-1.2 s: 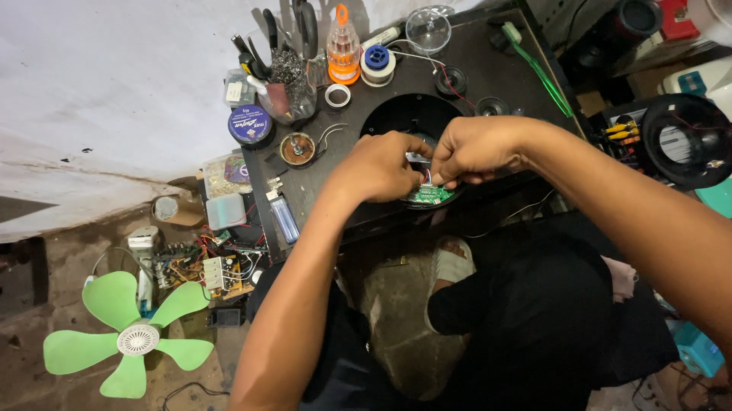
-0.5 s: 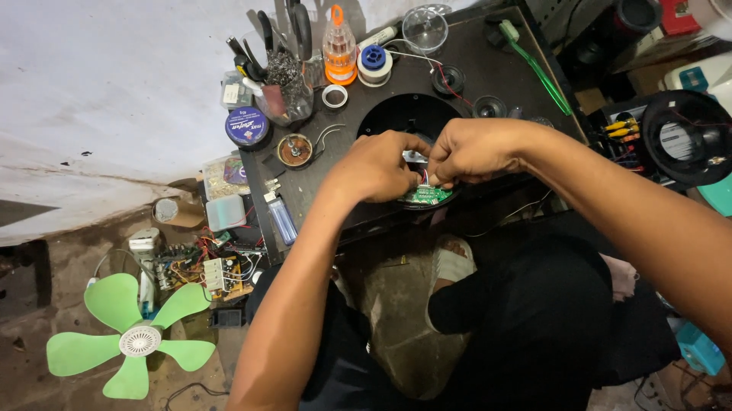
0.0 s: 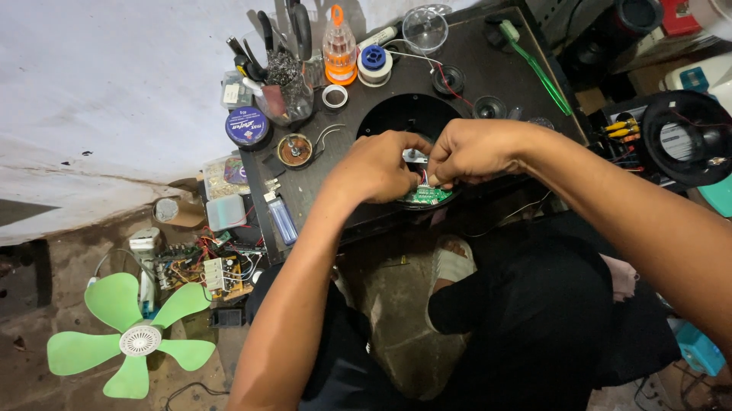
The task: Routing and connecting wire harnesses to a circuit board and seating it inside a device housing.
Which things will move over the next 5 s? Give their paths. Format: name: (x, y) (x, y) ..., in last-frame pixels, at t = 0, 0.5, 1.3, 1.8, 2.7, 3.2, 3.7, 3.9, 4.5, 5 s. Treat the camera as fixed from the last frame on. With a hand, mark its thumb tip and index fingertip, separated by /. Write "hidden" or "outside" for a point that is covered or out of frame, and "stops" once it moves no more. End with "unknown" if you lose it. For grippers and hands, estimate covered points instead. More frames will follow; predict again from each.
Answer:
left hand: (420, 177)/(430, 154) (419, 178)/(429, 155) (418, 178)/(426, 157) (417, 175)/(428, 156) (391, 140)/(408, 119) (372, 128)/(370, 129) (358, 131)/(349, 134) (358, 131)/(350, 135) (359, 123)/(347, 137) (377, 130)/(361, 138)
right hand: (438, 181)/(445, 192) (438, 180)/(443, 189) (439, 180)/(443, 190) (439, 183)/(444, 189) (446, 153)/(443, 157) (428, 179)/(420, 179) (425, 176)/(423, 179) (424, 177)/(421, 181) (511, 104)/(510, 98) (479, 89)/(472, 106)

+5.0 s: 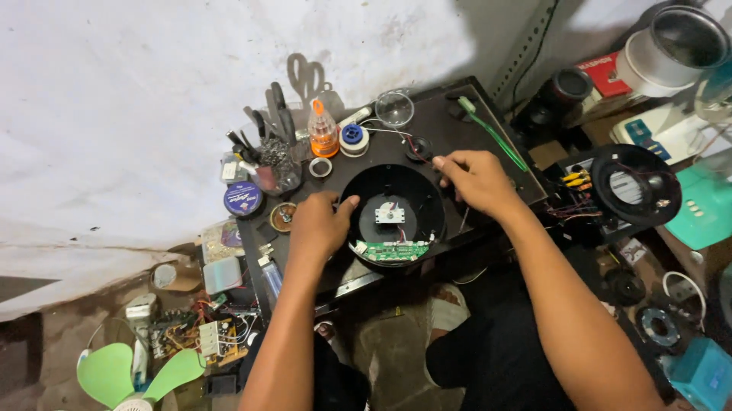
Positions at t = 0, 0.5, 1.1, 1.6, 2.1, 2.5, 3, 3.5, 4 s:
round black device housing with green circuit board: (392, 215) (439, 166) (482, 121) (507, 103) (477, 128) (442, 156) (411, 177) (406, 181) (386, 175)
left hand: (357, 200)/(344, 206) (315, 156)/(342, 178) (459, 241)/(451, 268) (499, 297)/(480, 301) (497, 281)/(468, 286) (399, 185)/(362, 163) (384, 170)/(364, 160) (370, 166)/(362, 160) (345, 160)/(354, 163)
right hand: (440, 161)/(437, 174) (467, 140)/(462, 153) (524, 109)/(518, 111) (546, 105)/(538, 104) (525, 113)/(512, 125) (489, 133)/(483, 144) (453, 142)/(443, 145) (443, 145)/(433, 146) (476, 129)/(450, 136)

